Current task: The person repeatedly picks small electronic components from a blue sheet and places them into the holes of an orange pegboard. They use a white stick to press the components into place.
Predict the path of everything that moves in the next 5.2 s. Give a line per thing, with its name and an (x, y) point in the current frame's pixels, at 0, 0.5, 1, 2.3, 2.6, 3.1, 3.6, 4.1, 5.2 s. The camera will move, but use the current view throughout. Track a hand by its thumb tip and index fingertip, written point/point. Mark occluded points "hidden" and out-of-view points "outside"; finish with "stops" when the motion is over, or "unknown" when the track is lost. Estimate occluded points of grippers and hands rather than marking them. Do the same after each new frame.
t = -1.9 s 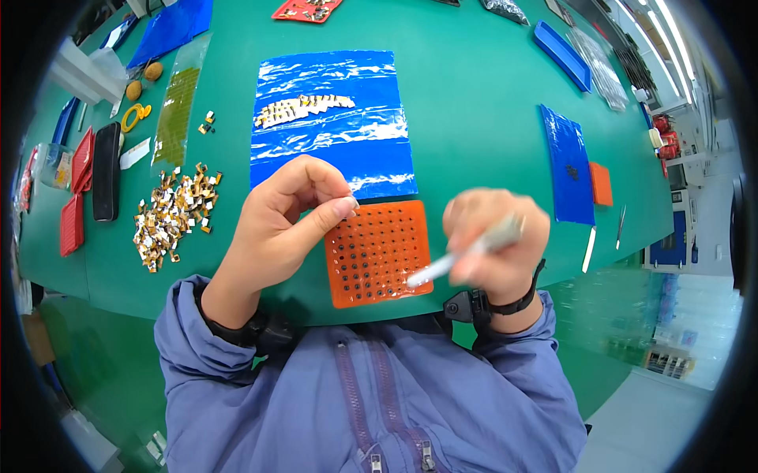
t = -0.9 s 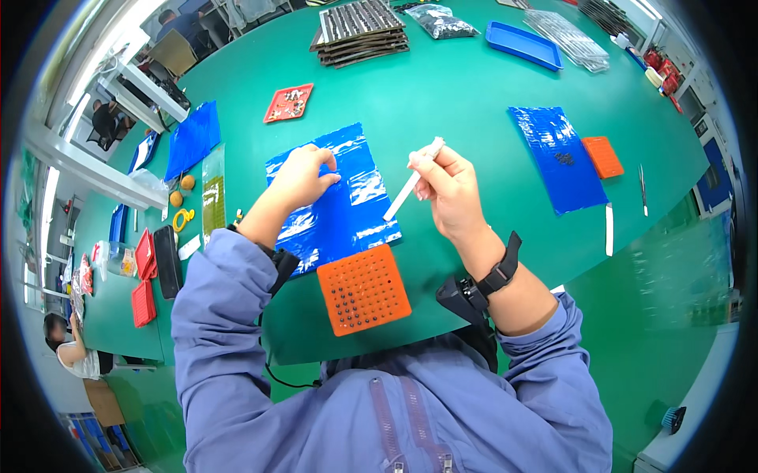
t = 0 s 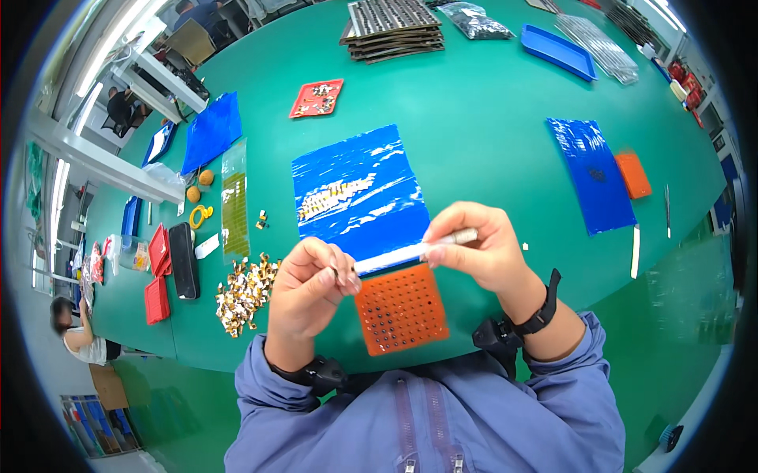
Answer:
white stick tool: (415, 251) (405, 267) (407, 270) (405, 281) (405, 281) (434, 276) (421, 339) (478, 198) (460, 195)
small gold and white flex component: (353, 272) (345, 290) (349, 294) (352, 302) (352, 301) (355, 262) (373, 266) (353, 252) hidden
left hand: (327, 270)/(330, 268) (334, 285)/(335, 281) (341, 290)/(338, 286) (346, 300)/(342, 295) (348, 300)/(342, 295) (345, 260)/(342, 258) (367, 267)/(364, 265) (339, 257)/(337, 251) (362, 184)/(357, 176)
right hand: (430, 256)/(429, 242) (423, 268)/(420, 254) (426, 264)/(420, 258) (422, 277)/(419, 267) (422, 277)/(419, 273) (433, 289)/(436, 278) (400, 348)/(417, 337) (488, 174)/(481, 182) (460, 172)/(459, 178)

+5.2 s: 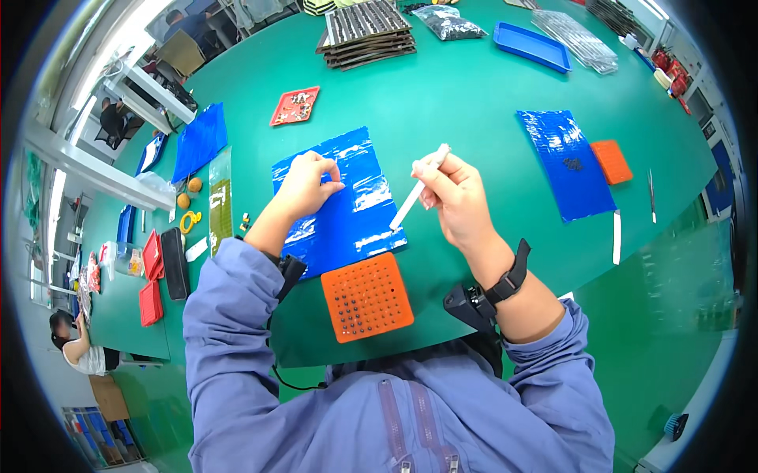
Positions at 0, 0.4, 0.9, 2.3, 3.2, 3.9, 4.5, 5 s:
white stick tool: (419, 187) (398, 217) (367, 256) (366, 273) (372, 270) (354, 288) (405, 182) (400, 185)
small gold and white flex component: hidden (314, 252) (310, 278) (321, 294) (322, 285) (335, 256) (329, 245) hidden
left hand: (336, 185)/(331, 178) (309, 243)/(304, 243) (298, 272)/(299, 267) (315, 294)/(310, 286) (319, 284)/(314, 278) (331, 257)/(329, 253) (321, 247)/(320, 243) (274, 244)/(271, 235)
right hand: (418, 165)/(418, 171) (403, 212)/(403, 203) (387, 258)/(381, 244) (383, 268)/(376, 257) (384, 262)/(379, 261) (344, 297)/(359, 289) (403, 167)/(404, 168) (401, 164)/(400, 172)

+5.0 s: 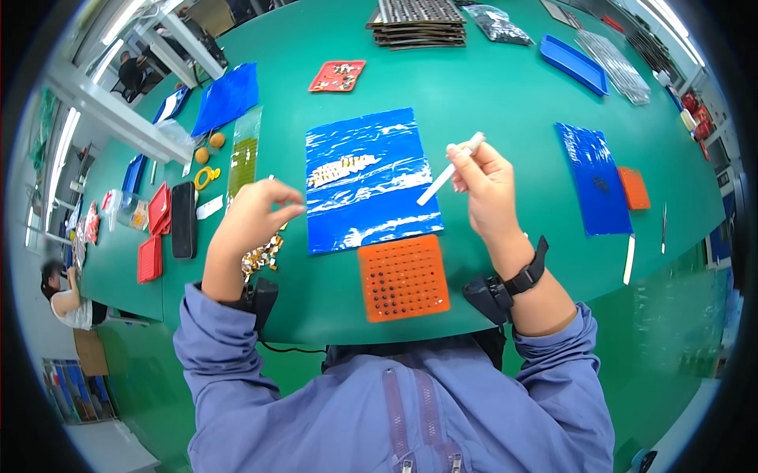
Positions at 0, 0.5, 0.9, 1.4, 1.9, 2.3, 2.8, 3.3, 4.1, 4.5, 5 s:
white stick tool: (450, 169) (445, 173) (451, 174) (406, 215) (404, 225) (404, 229) (403, 231) (403, 234) (408, 227) (408, 259) (413, 245)
small gold and white flex component: hidden hidden (367, 188) (341, 235) (346, 243) (348, 244) (352, 246) (354, 249) (351, 231) (371, 226) (375, 227)
left hand: (301, 211)/(298, 201) (367, 162)/(365, 153) (366, 192)/(361, 185) (332, 232)/(332, 227) (338, 236)/(337, 236) (341, 239)/(340, 236) (343, 242)/(341, 239) (345, 245)/(343, 241) (346, 227)/(340, 226) (367, 226)/(364, 223) (369, 227)/(366, 224)
right hand: (455, 149)/(451, 157) (444, 155)/(447, 165) (448, 160)/(449, 164) (424, 220)/(420, 208) (421, 228)/(417, 217) (419, 227)/(419, 220) (419, 232)/(417, 219) (417, 232)/(415, 222) (421, 229)/(421, 224) (394, 268)/(408, 257) (403, 246)/(408, 234)

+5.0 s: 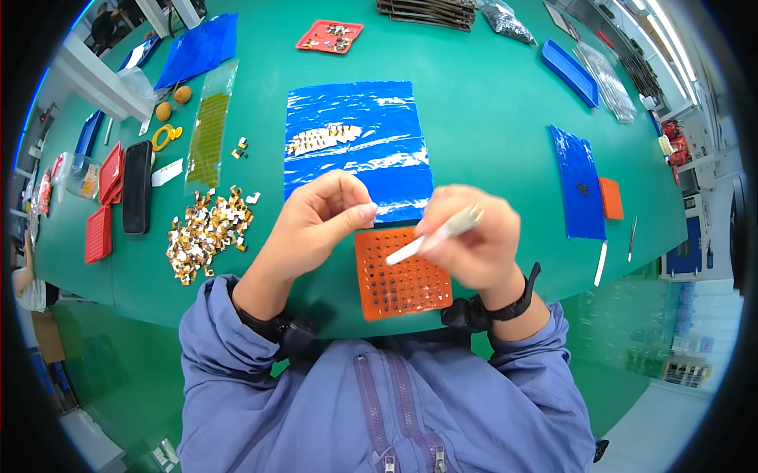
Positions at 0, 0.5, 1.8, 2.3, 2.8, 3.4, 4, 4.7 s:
white stick tool: (432, 238) (460, 166) (459, 182) (421, 216) (416, 218) (412, 223) (407, 225) (406, 225)
small gold and white flex component: (375, 210) (240, 206) hidden hidden hidden hidden hidden hidden
small gold and white flex component: hidden hidden (357, 207) (345, 227) (352, 235) stops
left hand: (370, 209)/(365, 205) (238, 206)/(236, 201) (349, 203)/(350, 191) (334, 217)/(332, 212) (343, 227)/(338, 225) (346, 231)/(341, 229) stops
right hand: (420, 238)/(428, 225) (469, 143)/(463, 148) (460, 168)/(459, 169) (440, 220)/(440, 203) (433, 222)/(432, 207) (430, 222)/(426, 210) stops

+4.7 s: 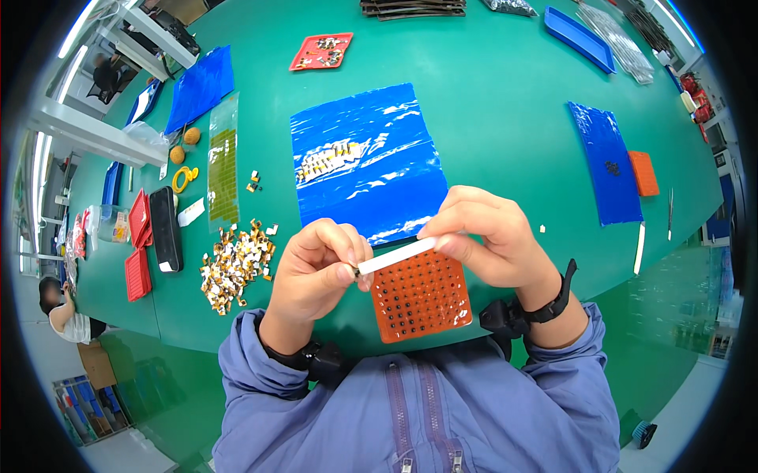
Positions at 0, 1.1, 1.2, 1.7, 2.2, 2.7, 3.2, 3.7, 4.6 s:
white stick tool: (412, 250) (423, 311) (419, 309) (475, 163) (459, 173) (460, 170) (465, 176) (422, 231) (416, 244)
small gold and white flex component: (355, 271) (372, 233) (379, 236) (361, 220) hidden hidden hidden hidden hidden
small gold and white flex component: hidden hidden hidden hidden hidden hidden (357, 189) (347, 258) (355, 267)
left hand: (347, 268)/(342, 262) (366, 229)/(362, 226) (373, 233)/(370, 229) (352, 221)/(352, 218) (288, 226)/(282, 216) (352, 155)/(344, 146) (355, 189)/(347, 185) (334, 254)/(333, 248) (345, 261)/(342, 255)
right hand: (434, 246)/(432, 234) (403, 322)/(418, 307) (401, 321)/(415, 306) (481, 143)/(478, 148) (460, 153)/(461, 163) (456, 152)/(462, 168) (461, 165)/(470, 175) (443, 236)/(439, 221) (438, 237)/(435, 230)

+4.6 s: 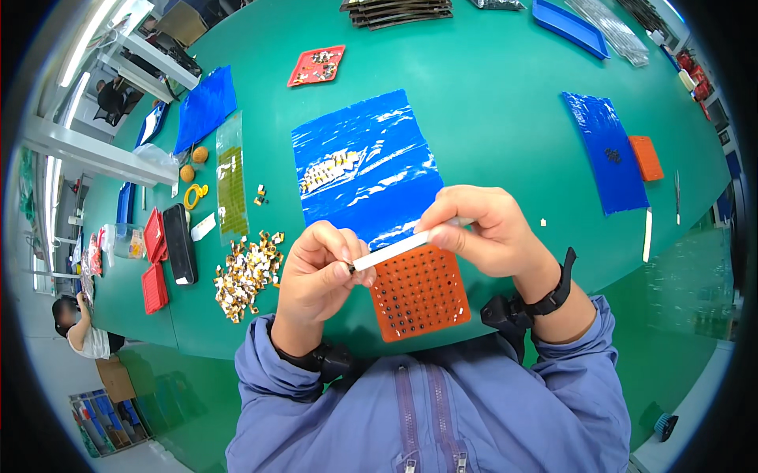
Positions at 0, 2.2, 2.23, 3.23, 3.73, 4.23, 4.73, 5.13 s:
white stick tool: (409, 244) (426, 308) (423, 312) (456, 188) (459, 177) (458, 190) (420, 232) (421, 237)
small gold and white flex component: (351, 268) (376, 237) (379, 238) hidden hidden hidden hidden hidden
small gold and white flex component: hidden hidden hidden hidden hidden (356, 179) (348, 260) (356, 269)
left hand: (340, 263)/(339, 258) (369, 236)/(366, 233) (372, 238)/(369, 235) (277, 242)/(269, 236) (347, 164)/(338, 155) (353, 185)/(344, 182) (335, 256)/(335, 248) (346, 264)/(344, 258)
right hand: (429, 236)/(426, 229) (410, 320)/(423, 304) (406, 324)/(418, 309) (461, 163)/(451, 168) (460, 155)/(458, 164) (458, 175)/(459, 175) (442, 238)/(439, 221) (440, 236)/(434, 222)

